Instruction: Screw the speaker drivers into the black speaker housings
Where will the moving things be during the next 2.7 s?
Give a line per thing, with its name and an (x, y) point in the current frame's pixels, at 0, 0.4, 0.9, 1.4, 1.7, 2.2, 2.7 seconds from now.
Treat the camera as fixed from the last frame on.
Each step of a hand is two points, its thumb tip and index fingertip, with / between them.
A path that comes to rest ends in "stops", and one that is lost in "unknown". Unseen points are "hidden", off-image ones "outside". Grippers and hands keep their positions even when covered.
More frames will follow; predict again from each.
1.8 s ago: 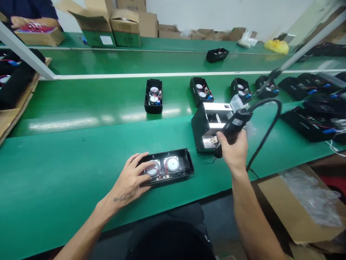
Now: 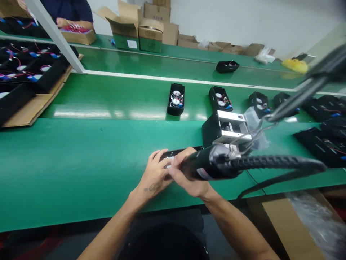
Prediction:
black electric screwdriver: (203, 164) (210, 169) (295, 140) (273, 163) (255, 160) (265, 164) (309, 173)
black speaker housing with drivers: (177, 162) (175, 164) (171, 166) (170, 168) (169, 167) (171, 167) (173, 166)
right hand: (168, 170)/(176, 167) (181, 173)/(189, 167) (258, 136)/(268, 136) (230, 162)/(238, 155) (217, 161)/(224, 154) (220, 162)/(229, 156) (255, 172)/(270, 165)

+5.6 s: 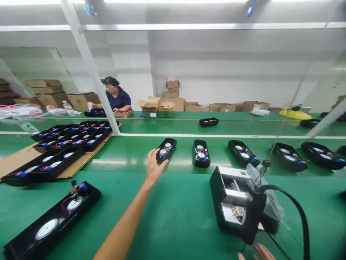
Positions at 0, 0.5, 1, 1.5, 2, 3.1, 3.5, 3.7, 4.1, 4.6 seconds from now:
black speaker housing with drivers: (55, 222) (63, 218) (153, 225) (189, 236) (189, 234) (191, 236) (185, 220) stops
left hand: (165, 162)/(160, 151) (47, 240)/(47, 228) (174, 244)/(187, 226) (142, 233)/(149, 229) (168, 258)/(169, 235) (176, 250)/(181, 243) (178, 232)/(173, 222) stops

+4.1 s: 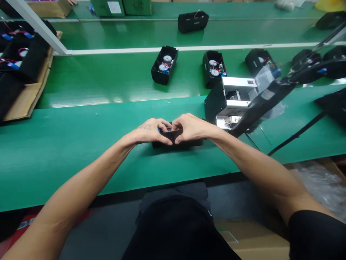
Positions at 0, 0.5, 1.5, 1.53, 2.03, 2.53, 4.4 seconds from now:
black electric screwdriver: (261, 105) (261, 105) (261, 105) (261, 105) (257, 109) outside (332, 120)
black speaker housing with drivers: (177, 136) (177, 138) (179, 141) (180, 141) (185, 141) (192, 137) (184, 140)
left hand: (173, 144)/(166, 140) (172, 144)/(166, 139) (173, 143)/(166, 136) (173, 144)/(167, 136) (171, 156)/(172, 156) (173, 152)/(173, 152) (170, 154)/(171, 153)
right hand: (176, 142)/(175, 137) (174, 147)/(177, 139) (173, 145)/(175, 138) (173, 146)/(175, 139) (244, 114)/(248, 113) (293, 93)/(316, 84) (278, 107)/(297, 86)

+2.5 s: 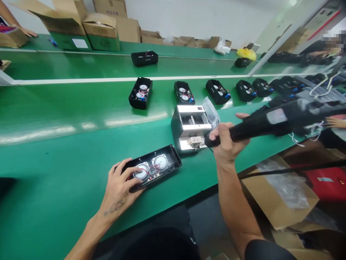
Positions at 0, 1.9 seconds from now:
black electric screwdriver: (259, 123) (231, 152)
black speaker housing with drivers: (152, 168) (142, 174)
right hand: (219, 123)/(232, 115) (199, 143)/(211, 125)

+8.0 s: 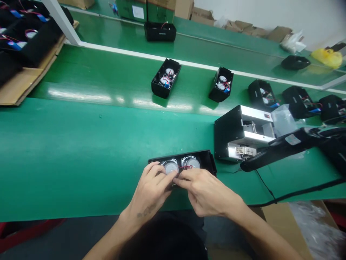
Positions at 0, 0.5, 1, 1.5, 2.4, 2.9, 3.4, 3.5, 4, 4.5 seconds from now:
black speaker housing with drivers: (183, 168) (182, 164) (178, 160) (178, 160) (180, 160) (181, 162) (181, 160) (181, 160) (181, 158) (183, 167)
left hand: (169, 183)/(178, 172) (174, 179)/(177, 165) (172, 169)/(173, 152) (172, 168)/(172, 153) (173, 170)/(173, 155) (174, 172)/(173, 156) (174, 169)/(172, 154) (174, 170)/(172, 154) (172, 164)/(172, 150) (173, 181)/(176, 181)
right hand: (189, 188)/(175, 184) (183, 179)/(172, 175) (177, 168)/(173, 159) (176, 169)/(176, 159) (174, 171)/(175, 160) (173, 172)/(175, 162) (174, 170)/(175, 161) (173, 170)/(175, 160) (173, 167)/(175, 157) (268, 158)/(285, 152)

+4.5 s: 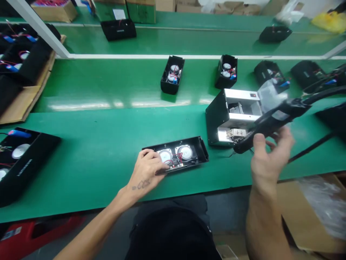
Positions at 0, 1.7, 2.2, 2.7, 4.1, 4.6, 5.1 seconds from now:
black electric screwdriver: (269, 125) (220, 152) (212, 169) (316, 158) hidden hidden (272, 137)
black speaker housing with drivers: (176, 157) (177, 157) (177, 156) (173, 157) (169, 159) (170, 159) (169, 140)
left hand: (167, 170)/(170, 170) (170, 168)/(173, 168) (172, 169)/(173, 172) (165, 168)/(169, 167) (180, 169)/(181, 166) (180, 170)/(180, 171) (172, 131)/(172, 137)
right hand: (253, 136)/(268, 128) (171, 163)/(185, 140) (166, 174)/(173, 156) (231, 143)/(253, 119) unknown

